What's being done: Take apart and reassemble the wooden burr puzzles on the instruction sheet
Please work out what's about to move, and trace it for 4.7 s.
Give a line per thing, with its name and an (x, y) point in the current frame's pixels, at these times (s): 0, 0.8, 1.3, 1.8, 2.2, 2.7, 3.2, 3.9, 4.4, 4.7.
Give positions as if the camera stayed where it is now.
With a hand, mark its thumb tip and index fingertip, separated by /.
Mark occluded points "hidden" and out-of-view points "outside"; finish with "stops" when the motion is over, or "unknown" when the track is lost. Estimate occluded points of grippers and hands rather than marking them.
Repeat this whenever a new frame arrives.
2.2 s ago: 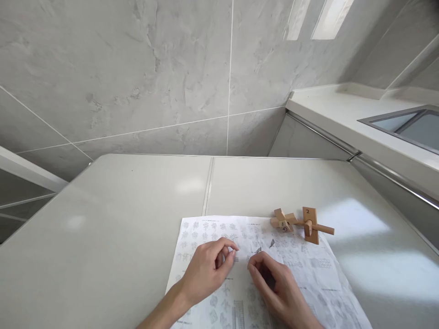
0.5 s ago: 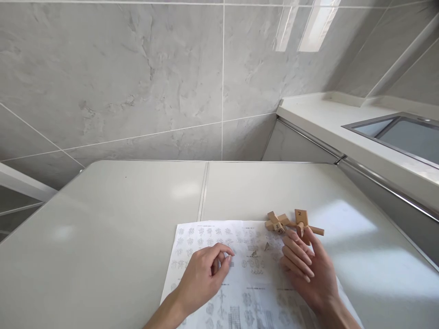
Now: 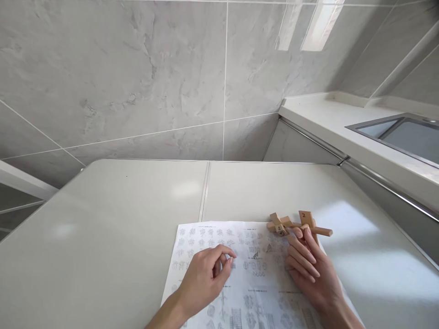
notched wooden slat marked 1: (316, 229) (260, 280) (235, 268) (249, 279) (255, 273) (238, 279) (206, 233) (198, 237) (196, 234) (196, 234)
slotted wooden slat marked 2: (308, 223) (262, 275) (233, 264) (241, 273) (248, 264) (239, 277) (245, 269) (245, 267) (245, 271) (248, 272)
notched wooden slat marked 3: (305, 230) (261, 261) (236, 257) (247, 273) (245, 269) (249, 274) (240, 272) (240, 271) (248, 268) (251, 269)
left hand: (231, 259)/(236, 263) outside/(244, 250) (252, 304)/(233, 240) outside/(237, 245) (255, 307)/(237, 246) (254, 328)/(229, 242) (216, 244)/(201, 216) (213, 253)/(209, 223) (238, 278)/(236, 283) (239, 279)/(238, 281)
right hand: (303, 227)/(301, 238) (249, 289)/(250, 307) (251, 281)/(244, 279) (255, 271)/(246, 276) (260, 265)/(253, 276) (254, 271)/(245, 275) (257, 266)/(248, 268) (258, 263)/(249, 266) (258, 267)/(248, 269) (260, 268)/(251, 271)

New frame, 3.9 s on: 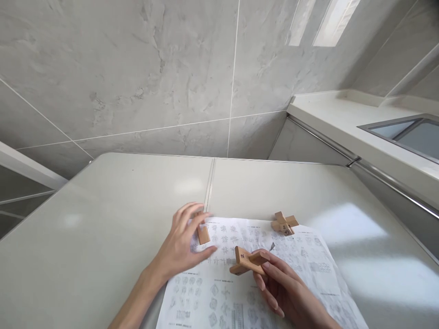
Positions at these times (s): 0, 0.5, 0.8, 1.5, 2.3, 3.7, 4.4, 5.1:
slotted wooden slat marked 2: (250, 261) (249, 265) (252, 267) (255, 289) (265, 274) (275, 277) (261, 261) (258, 257)
notched wooden slat marked 3: (244, 266) (251, 263) (254, 264) (260, 290) (248, 277) (253, 277) (233, 250) (233, 251)
left hand: (216, 247)/(213, 217) (240, 273)/(238, 277) (242, 273)/(241, 276) (242, 281)/(240, 289) (243, 281)/(236, 283) (243, 280)/(239, 282) (228, 254)/(223, 272) (226, 249)/(224, 252)
right hand: (261, 259)/(251, 262) (261, 263)/(251, 264) (263, 264)/(254, 266) (269, 279)/(244, 287) (268, 262)/(264, 280) (277, 270)/(272, 285) (259, 257)/(259, 267) (256, 257)/(258, 250)

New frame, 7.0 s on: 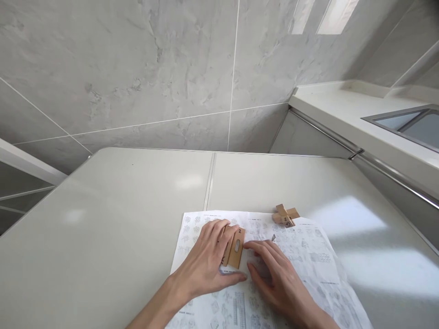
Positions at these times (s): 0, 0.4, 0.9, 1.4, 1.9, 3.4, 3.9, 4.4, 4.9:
notched wooden slat marked 1: hidden (222, 257) (199, 241) (182, 229) stops
slotted wooden slat marked 2: (237, 248) (233, 249) (205, 221) (200, 218) stops
notched wooden slat marked 3: (227, 250) (225, 253) (199, 229) (191, 224) stops
pale double-notched wooden block: (287, 215) (287, 215) (287, 215) (287, 215) (285, 216) (239, 254) (253, 284) (252, 280) (252, 274)
pale notched wooden block: (283, 215) (283, 215) (283, 215) (283, 215) (280, 212) (240, 254) (250, 292) (249, 287) (252, 281)
pale notched wooden block: (285, 219) (285, 219) (285, 219) (285, 219) (282, 221) (237, 258) (253, 277) (251, 275) (250, 268)
left hand: (243, 279)/(242, 229) (243, 273)/(245, 233) (214, 226)/(207, 206) (229, 245)/(233, 228) (241, 268)/(229, 281) (254, 277)/(246, 245) outside/(258, 265) outside/(254, 260) (268, 324)/(249, 252)
right hand: (253, 262)/(243, 250) (252, 265)/(240, 249) (254, 263)/(242, 253) (259, 252)/(253, 251) (280, 229)/(276, 215) unknown

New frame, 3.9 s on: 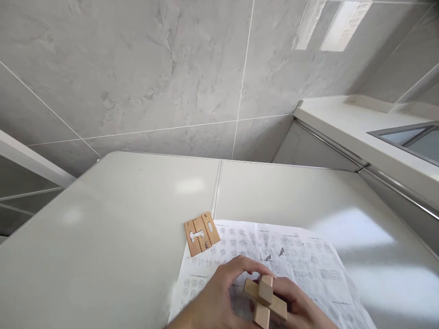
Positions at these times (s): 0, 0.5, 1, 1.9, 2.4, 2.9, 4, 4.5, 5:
pale double-notched wooden block: (266, 299) (265, 295) (265, 289) (261, 271) (268, 292) (257, 266) hidden (255, 268) (255, 268)
pale notched wooden block: (263, 308) (262, 302) (264, 296) (254, 280) (249, 278) (243, 264) (257, 284) (243, 259) (243, 269)
pale notched wooden block: (265, 292) (265, 289) (263, 282) (250, 260) (250, 260) (246, 252) (260, 268) (270, 256) (270, 264)
left hand: outside/(271, 280) outside/(266, 273) outside/(262, 265) (275, 313)/(248, 254) (267, 319)/(244, 248) (256, 283)/(240, 240) (281, 325)/(262, 258) (257, 282)/(246, 241) (252, 298)/(253, 254)
right hand: (261, 306)/(254, 297) (251, 301)/(266, 315) (256, 287)/(255, 291) (274, 286)/(249, 254) (281, 301)/(247, 261) (259, 277)/(259, 248) (269, 280)/(254, 276) (279, 264)/(277, 277) (274, 270)/(279, 279)

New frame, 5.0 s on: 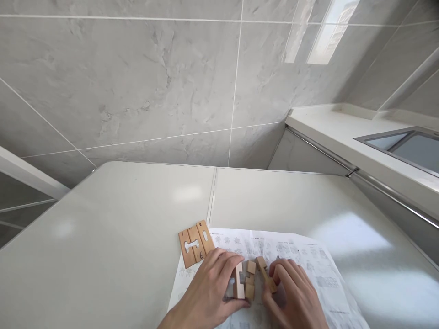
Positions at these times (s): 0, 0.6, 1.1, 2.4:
pale double-notched wooden block: (250, 281) (244, 286) (237, 290) (178, 292)
pale notched wooden block: (239, 281) (235, 289) (228, 291) (169, 302)
pale notched wooden block: (266, 274) (256, 285) (245, 287) (186, 282)
left hand: (248, 312)/(249, 265) (246, 311)/(253, 270) (247, 317)/(245, 268) (160, 229)/(160, 229)
right hand: (271, 281)/(275, 290) (258, 293)/(263, 302) (257, 293)/(260, 309) (256, 290)/(261, 307)

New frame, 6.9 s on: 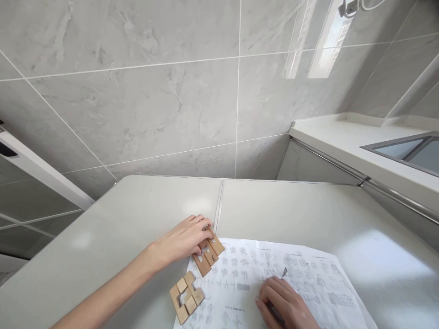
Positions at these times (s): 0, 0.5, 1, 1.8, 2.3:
notched wooden slat marked 1: (202, 262) (208, 260) (218, 260) (256, 308) (251, 311)
slotted wooden slat marked 2: (215, 243) (216, 238) (220, 237) (251, 270) (246, 269)
notched wooden slat marked 3: (209, 252) (212, 248) (219, 248) (253, 286) (248, 286)
left hand: (201, 250)/(210, 244) (204, 255)/(211, 242) (213, 256)/(215, 246) (251, 295)/(255, 273) (236, 280)/(242, 269)
right hand: (261, 293)/(267, 312) (261, 296)/(267, 313) (262, 296)/(268, 313) (267, 291)/(269, 304) (260, 310)/(253, 301)

